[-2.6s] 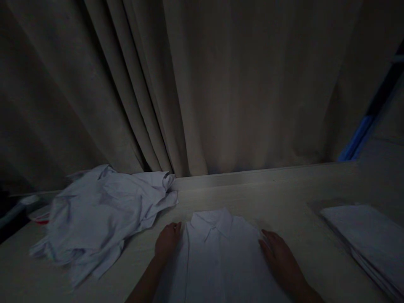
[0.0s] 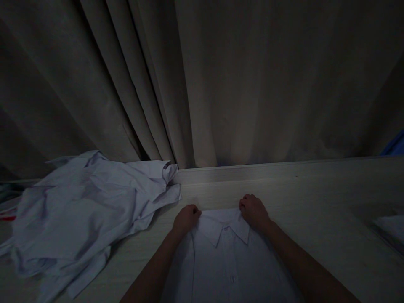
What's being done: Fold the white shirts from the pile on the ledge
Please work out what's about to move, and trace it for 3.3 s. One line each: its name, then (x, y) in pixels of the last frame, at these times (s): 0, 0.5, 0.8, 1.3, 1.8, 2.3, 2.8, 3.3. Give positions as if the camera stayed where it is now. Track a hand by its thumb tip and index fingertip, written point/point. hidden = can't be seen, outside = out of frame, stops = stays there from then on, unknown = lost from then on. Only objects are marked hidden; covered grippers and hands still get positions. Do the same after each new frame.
left hand: (199, 211)/(199, 215) (199, 212)/(200, 216) (199, 212)/(199, 214) (197, 211)/(198, 213) (198, 209)/(199, 211) (199, 210)/(200, 212) (207, 214)/(209, 216) (223, 229)/(213, 213)
right hand: (243, 205)/(240, 208) (242, 204)/(242, 210) (241, 206)/(241, 209) (243, 204)/(242, 208) (244, 202)/(242, 206) (242, 205)/(241, 209) (238, 207)/(236, 208) (234, 217)/(232, 214)

